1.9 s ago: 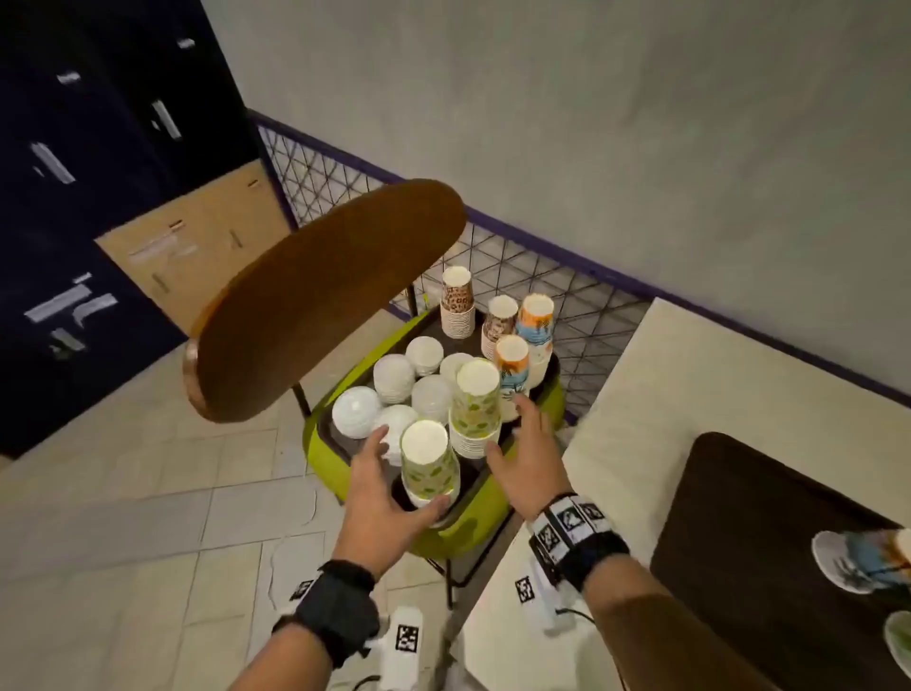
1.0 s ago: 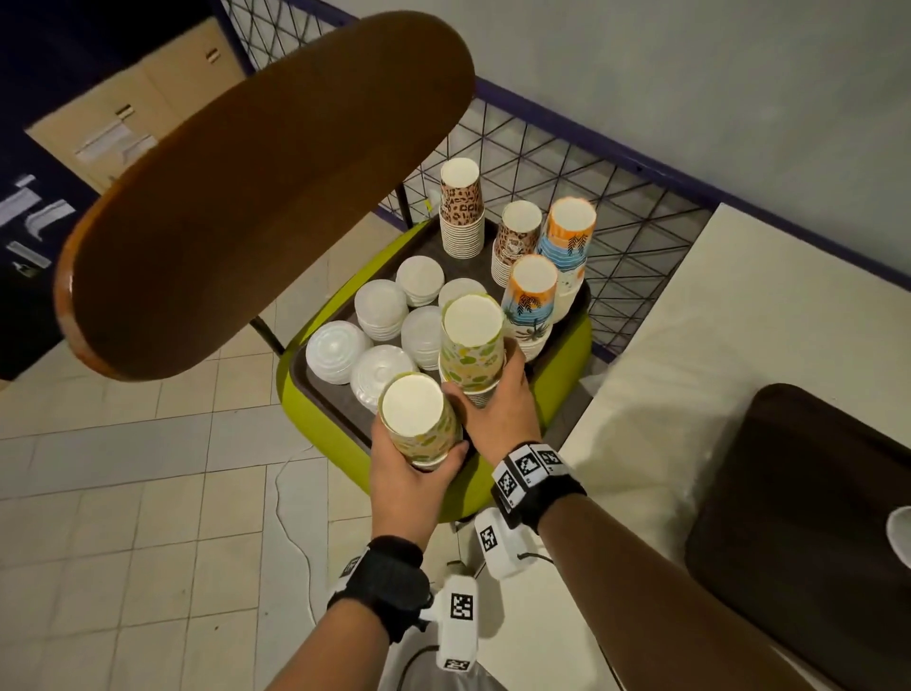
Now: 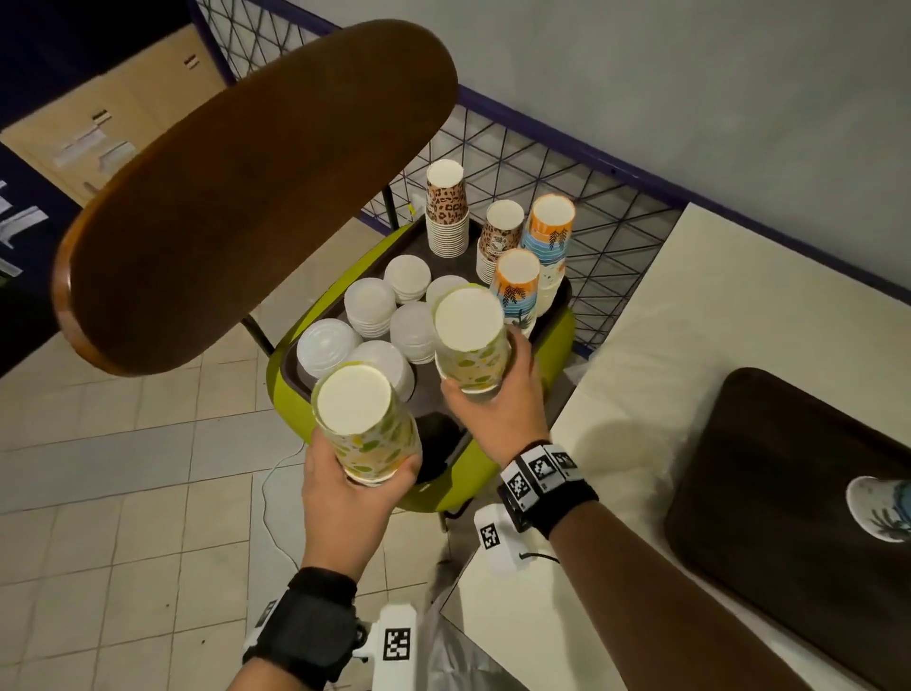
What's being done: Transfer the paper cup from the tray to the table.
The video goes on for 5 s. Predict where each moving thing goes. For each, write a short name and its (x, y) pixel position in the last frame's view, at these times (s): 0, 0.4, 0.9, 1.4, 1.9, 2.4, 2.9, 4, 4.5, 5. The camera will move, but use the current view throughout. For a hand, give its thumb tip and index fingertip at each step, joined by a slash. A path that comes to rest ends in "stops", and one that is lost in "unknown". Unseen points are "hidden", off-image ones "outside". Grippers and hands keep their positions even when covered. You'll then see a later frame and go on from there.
green leaf-print paper cup stack: (364, 423) (484, 412) (581, 365) (660, 384) (685, 404) stops
green leaf-print paper cup stack: (471, 341) (700, 325) (711, 327) stops
orange and blue beach-print paper cup stack: (517, 286) (517, 286) (517, 286) (517, 286) (513, 296) (512, 295) (477, 311) (416, 329) (433, 382) (585, 481)
orange and blue beach-print paper cup stack: (548, 242) (548, 242) (548, 242) (548, 242) (548, 242) (548, 242) (548, 242) (508, 257) (604, 375) (704, 491)
left hand: (420, 464)/(360, 414) (532, 467)/(481, 399) (615, 432)/(577, 360) (623, 449)/(616, 363) (546, 328)/(485, 289) (538, 325)/(492, 292) (513, 349)/(471, 306) (458, 368)/(416, 317) (472, 429)/(439, 371) (612, 533)/(585, 470)
right hand: (447, 389)/(502, 327) (645, 358)/(711, 336) (690, 402)/(722, 377) (616, 437)/(649, 387) (629, 431)/(693, 398) (650, 507)/(677, 522) (559, 344)/(575, 317) (489, 297)/(532, 252) (550, 407)/(608, 361) (642, 514)/(695, 466)

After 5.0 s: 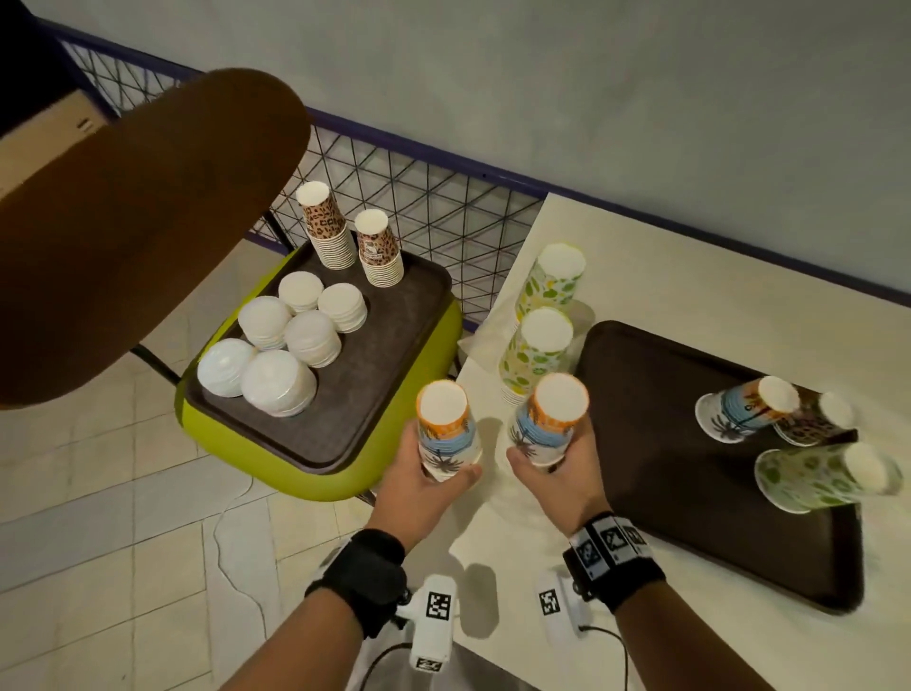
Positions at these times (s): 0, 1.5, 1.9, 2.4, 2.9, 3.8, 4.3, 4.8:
orange and blue beach-print paper cup stack: (447, 430) (472, 459) stops
leopard-print paper cup stack: (326, 224) (326, 224) (326, 224) (326, 224) (325, 221) (336, 210) (215, 266) (342, 550)
leopard-print paper cup stack: (379, 246) (379, 246) (379, 246) (379, 246) (368, 241) (399, 237) (337, 277) (476, 587)
left hand: (478, 471)/(448, 421) (388, 503)/(381, 460) (189, 318)/(138, 273) (287, 236)/(255, 200) (334, 229)/(303, 196) (345, 233)/(327, 197) (246, 301)/(219, 256) (374, 593)/(342, 528)
right hand: (506, 452)/(546, 403) (544, 530)/(548, 523) (256, 352)/(282, 293) (358, 249)/(411, 232) (347, 249)/(384, 230) (378, 242)/(419, 237) (293, 284)/(361, 264) (454, 641)/(464, 541)

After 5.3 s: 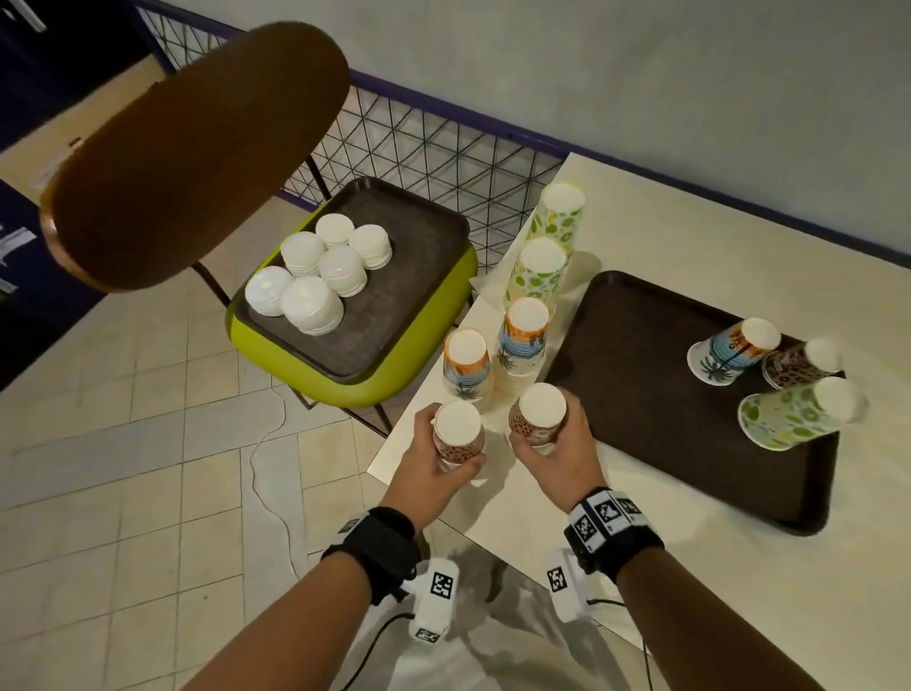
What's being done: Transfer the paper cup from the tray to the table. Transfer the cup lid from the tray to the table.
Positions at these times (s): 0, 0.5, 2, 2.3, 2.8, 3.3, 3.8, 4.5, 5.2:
leopard-print paper cup stack: (538, 416) (533, 421) (494, 429) stops
stack of large white lids: (312, 305) (312, 305) (311, 302) (320, 309) (324, 324) (324, 326) (315, 311) (286, 272) (785, 438)
stack of medium translucent lids: (342, 269) (342, 269) (331, 265) (336, 272) (339, 286) (345, 298) (352, 290) (386, 238) (878, 461)
left hand: (483, 460)/(450, 407) (493, 456)/(459, 405) (325, 320)/(299, 274) (329, 325)/(307, 290) (333, 339)/(315, 296) (331, 346)/(317, 297) (323, 334)/(307, 282) (305, 328)/(292, 219) (776, 498)/(826, 398)
right hand: (511, 442)/(544, 392) (511, 445)/(541, 400) (338, 276)/(334, 257) (342, 280)/(341, 269) (337, 301)/(323, 271) (343, 322)/(329, 292) (350, 318)/(341, 285) (374, 283)/(369, 214) (842, 494)/(876, 427)

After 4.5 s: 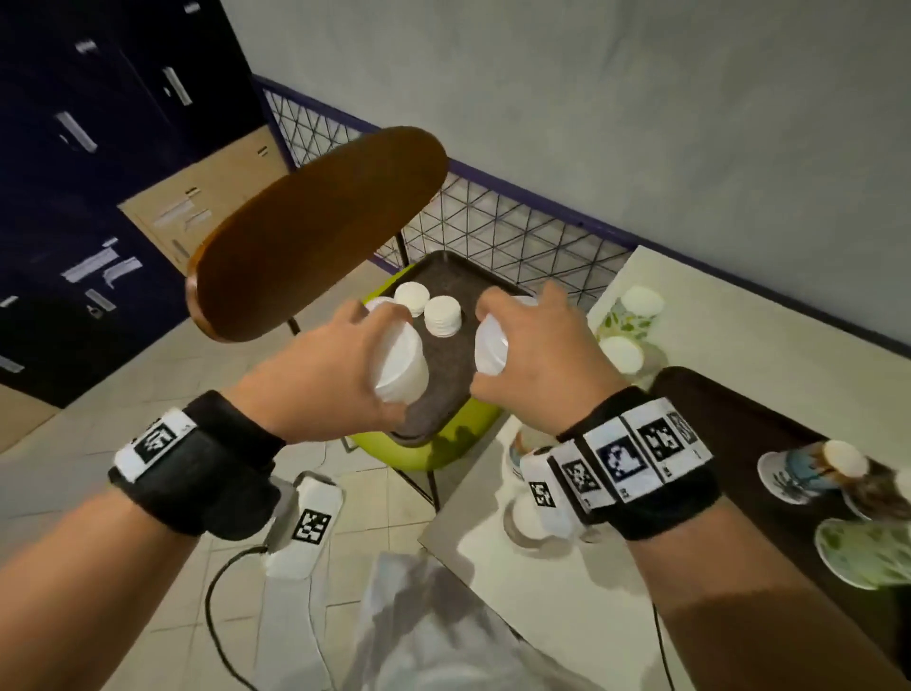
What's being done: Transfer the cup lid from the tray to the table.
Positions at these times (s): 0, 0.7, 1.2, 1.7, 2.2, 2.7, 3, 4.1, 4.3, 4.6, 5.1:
stack of large white lids: (397, 359) (904, 604) outside outside outside outside stops
stack of medium translucent lids: (495, 343) outside outside outside outside outside stops
stack of large white lids: (348, 347) (348, 347) (348, 347) (348, 347) (348, 347) (348, 347) (348, 347) (353, 346) (358, 349) (365, 354) (361, 358)
left hand: (413, 416)/(413, 317) (889, 671)/outside outside outside outside outside (828, 680)/(856, 664) (358, 361)/(329, 311) (368, 365)/(345, 314) (372, 361)/(353, 337) (367, 367)/(346, 334)
right hand: (479, 383)/(482, 320) outside outside outside outside outside outside (376, 344)/(373, 304) (375, 326)/(376, 298) (374, 330)/(380, 307) (375, 341)/(365, 302)

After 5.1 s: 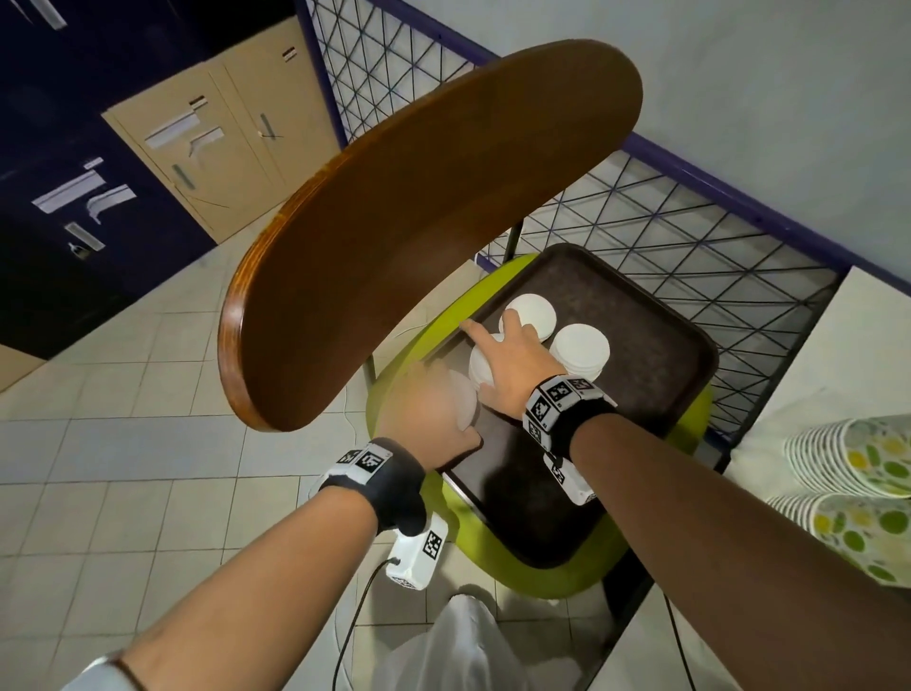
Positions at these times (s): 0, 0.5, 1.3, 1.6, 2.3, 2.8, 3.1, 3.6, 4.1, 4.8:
stack of large white lids: (453, 400) (418, 404) (553, 499) outside outside outside outside outside outside outside
stack of medium translucent lids: (487, 362) (485, 379) (647, 433) outside outside outside outside outside outside outside
left hand: (476, 434)/(440, 372) (444, 436)/(408, 370) (583, 611)/(554, 409) outside outside outside outside outside outside outside
right hand: (484, 389)/(470, 326) (478, 406)/(478, 357) (595, 495)/(657, 361) outside outside outside outside outside outside outside

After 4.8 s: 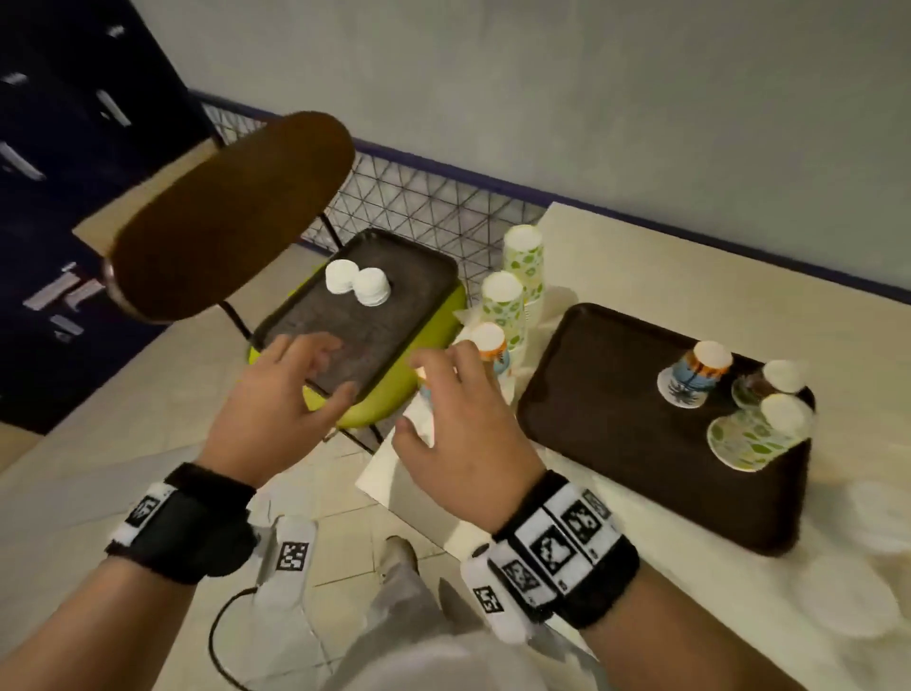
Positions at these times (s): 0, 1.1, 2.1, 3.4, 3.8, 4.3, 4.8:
stack of small white lids: (342, 276) (346, 276) (337, 297) (249, 290) (451, 389) (766, 595) (780, 641)
stack of small white lids: (372, 286) (369, 285) (376, 298) (307, 297) (526, 413) outside outside
left hand: (354, 387)/(339, 345) (333, 307)/(347, 249) (342, 305)/(349, 273) (245, 296)/(253, 267) (455, 412)/(471, 375) (796, 643)/(803, 589) outside/(805, 615)
right hand: (401, 423)/(409, 366) (345, 298)/(366, 254) (359, 308)/(374, 281) (270, 314)/(296, 264) (478, 426)/(523, 361) outside/(889, 656) outside/(837, 677)

